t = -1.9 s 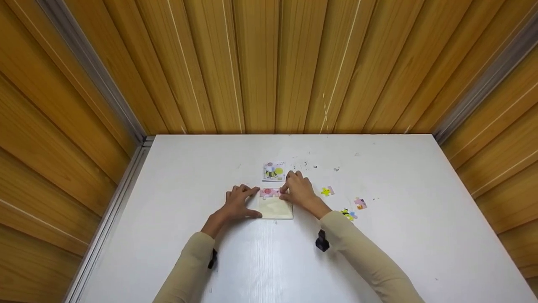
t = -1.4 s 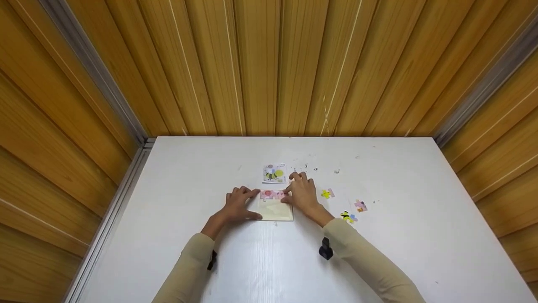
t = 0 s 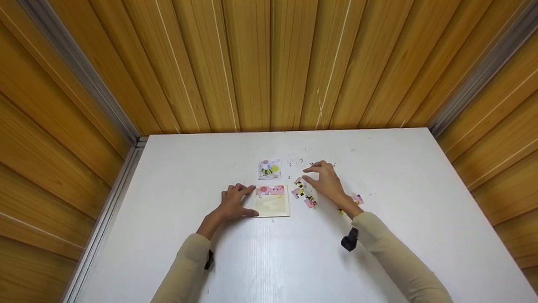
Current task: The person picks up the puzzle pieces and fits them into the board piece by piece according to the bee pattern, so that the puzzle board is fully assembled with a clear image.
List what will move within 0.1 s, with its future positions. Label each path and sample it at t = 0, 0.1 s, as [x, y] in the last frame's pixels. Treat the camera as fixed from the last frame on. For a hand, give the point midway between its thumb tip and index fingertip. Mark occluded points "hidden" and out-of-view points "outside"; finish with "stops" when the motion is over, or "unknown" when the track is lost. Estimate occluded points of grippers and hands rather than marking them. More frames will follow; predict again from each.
right hand: [310, 178] [323, 175]

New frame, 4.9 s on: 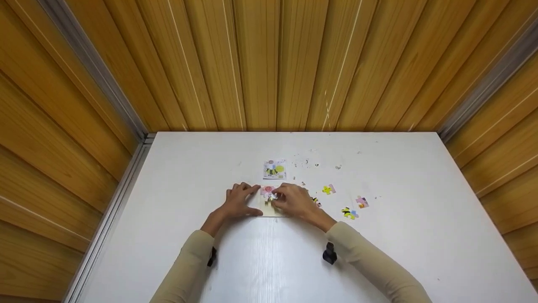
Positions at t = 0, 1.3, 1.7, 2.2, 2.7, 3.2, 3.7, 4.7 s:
right hand: [277, 200] [272, 202] [270, 202] [270, 201] [266, 201] [271, 201] stops

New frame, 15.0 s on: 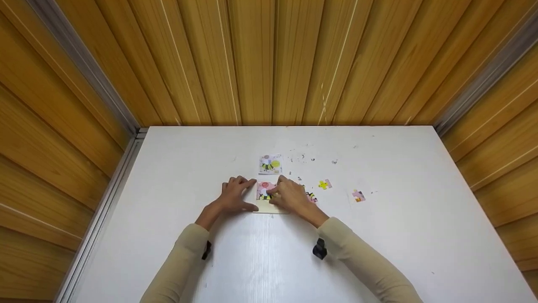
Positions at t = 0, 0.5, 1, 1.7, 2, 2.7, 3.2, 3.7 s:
right hand: [272, 199] [273, 200] [275, 199] [273, 197] [274, 195] [276, 194] [279, 187] [307, 180]

